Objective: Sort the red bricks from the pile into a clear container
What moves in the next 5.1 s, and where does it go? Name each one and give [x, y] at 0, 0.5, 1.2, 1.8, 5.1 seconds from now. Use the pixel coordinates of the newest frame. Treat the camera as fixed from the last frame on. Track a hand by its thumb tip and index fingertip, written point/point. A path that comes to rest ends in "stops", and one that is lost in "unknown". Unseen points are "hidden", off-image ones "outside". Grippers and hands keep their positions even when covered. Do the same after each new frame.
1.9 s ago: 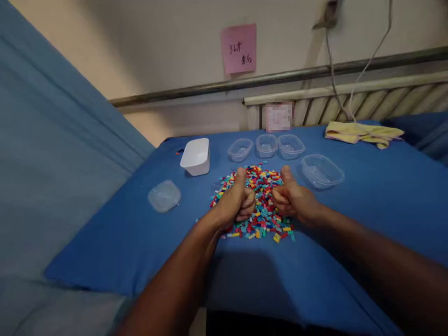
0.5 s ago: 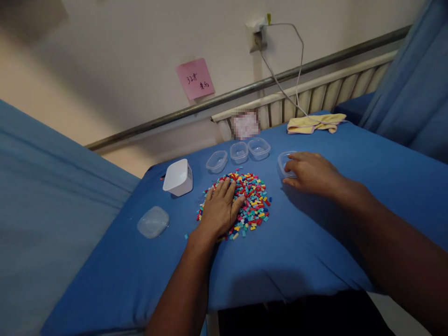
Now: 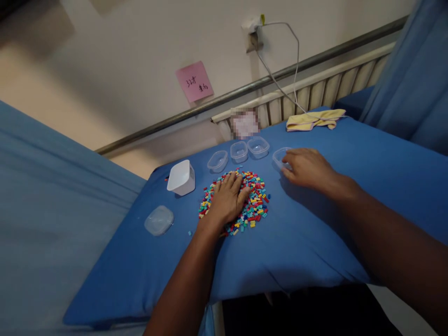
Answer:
left hand: [249, 189]/[243, 176] [256, 202]/[248, 184] [270, 223]/[261, 229] [337, 307]/[328, 310] [333, 298]/[337, 299]
right hand: [283, 168]/[283, 166] [270, 197]/[268, 202] [271, 208]/[266, 213] [264, 212]/[267, 216] [272, 166]/[264, 165]

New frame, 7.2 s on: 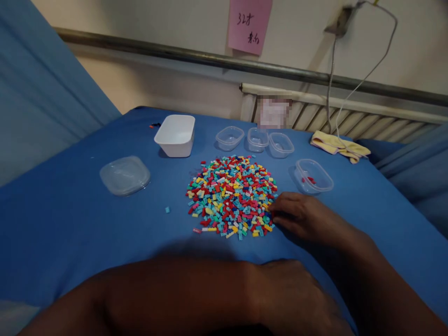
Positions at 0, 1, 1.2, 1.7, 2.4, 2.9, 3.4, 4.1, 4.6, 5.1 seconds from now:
small red brick: hidden [274, 209] [306, 176] hidden hidden hidden hidden hidden hidden hidden
small red brick: hidden hidden hidden hidden hidden hidden hidden [264, 229] [274, 204] hidden
right hand: [275, 219]/[269, 218] [283, 211]/[277, 213] [307, 181]/[301, 177] [262, 232]/[255, 228] [274, 214]/[266, 216] [270, 226]/[265, 225] [268, 234]/[267, 236] [267, 234]/[265, 236] [276, 211]/[275, 211] [312, 177]/[311, 168]

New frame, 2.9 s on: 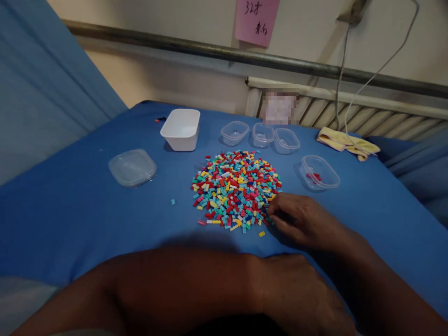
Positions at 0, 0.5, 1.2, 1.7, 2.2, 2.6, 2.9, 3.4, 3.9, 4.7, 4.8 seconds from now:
small red brick: hidden hidden [267, 223] [278, 199] hidden hidden hidden hidden hidden hidden hidden
right hand: [273, 220]/[268, 219] [271, 228]/[270, 230] [270, 228]/[268, 230] [280, 205]/[278, 206] [317, 173]/[317, 163] [252, 231]/[253, 225] [260, 223]/[256, 223] [263, 212]/[258, 212] [262, 211]/[257, 207] [260, 209]/[257, 210] [261, 211]/[259, 212]

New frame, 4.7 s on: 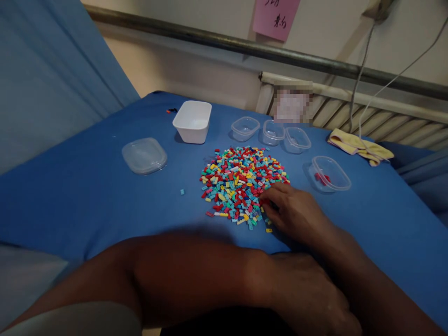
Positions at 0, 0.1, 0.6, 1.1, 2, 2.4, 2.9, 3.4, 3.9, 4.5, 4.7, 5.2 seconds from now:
small red brick: hidden hidden [267, 196] [329, 165] hidden hidden hidden hidden hidden hidden hidden hidden
small red brick: hidden hidden hidden hidden hidden hidden hidden hidden [281, 207] [285, 195] [308, 175] hidden
left hand: outside outside outside outside outside/[328, 334] outside/[330, 334] outside/[329, 335] outside/[332, 334] outside/[334, 334] outside/[329, 334] stops
right hand: [266, 205]/[263, 205] [267, 206]/[265, 207] [270, 200]/[267, 203] [330, 167]/[328, 165] [286, 198]/[273, 194] [286, 205]/[273, 202] [290, 208]/[278, 207] [287, 209]/[274, 206] [286, 209]/[281, 211] [286, 197]/[286, 197] [309, 179]/[310, 178] [284, 208]/[278, 202]

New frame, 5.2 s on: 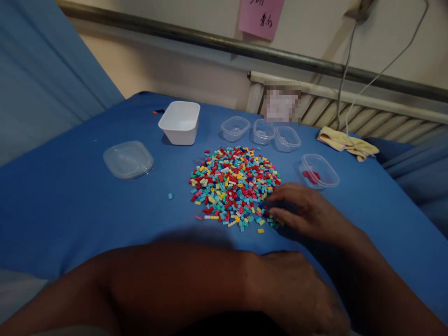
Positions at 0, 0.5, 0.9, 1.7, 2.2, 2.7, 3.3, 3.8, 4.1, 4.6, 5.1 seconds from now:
right hand: [275, 209]/[270, 203] [272, 209]/[264, 208] [270, 209]/[260, 206] [321, 171]/[316, 166] [278, 196]/[263, 190] [278, 191]/[268, 187] [279, 196]/[269, 193] [277, 198]/[268, 200] [277, 198]/[269, 201] [288, 185]/[284, 184] [325, 166]/[322, 161]

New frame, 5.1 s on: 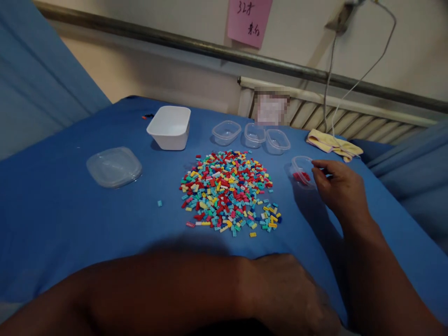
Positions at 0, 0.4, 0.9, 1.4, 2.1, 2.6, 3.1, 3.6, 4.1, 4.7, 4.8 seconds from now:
small red brick: hidden hidden hidden hidden [267, 187] [305, 166] hidden hidden hidden hidden hidden
small red brick: hidden hidden hidden hidden hidden hidden hidden hidden [247, 216] [307, 168] hidden
left hand: outside/[320, 332] outside/[320, 334] outside/[318, 332] outside/[321, 335] outside outside outside outside stops
right hand: [314, 169]/[311, 163] [282, 182]/[273, 178] [274, 189]/[265, 188] [279, 189]/[271, 189] [271, 187]/[265, 188] [305, 171]/[300, 168] [257, 208]/[248, 206] [252, 215]/[244, 213] [251, 218]/[249, 220] [306, 173]/[304, 168] [312, 170]/[312, 163]

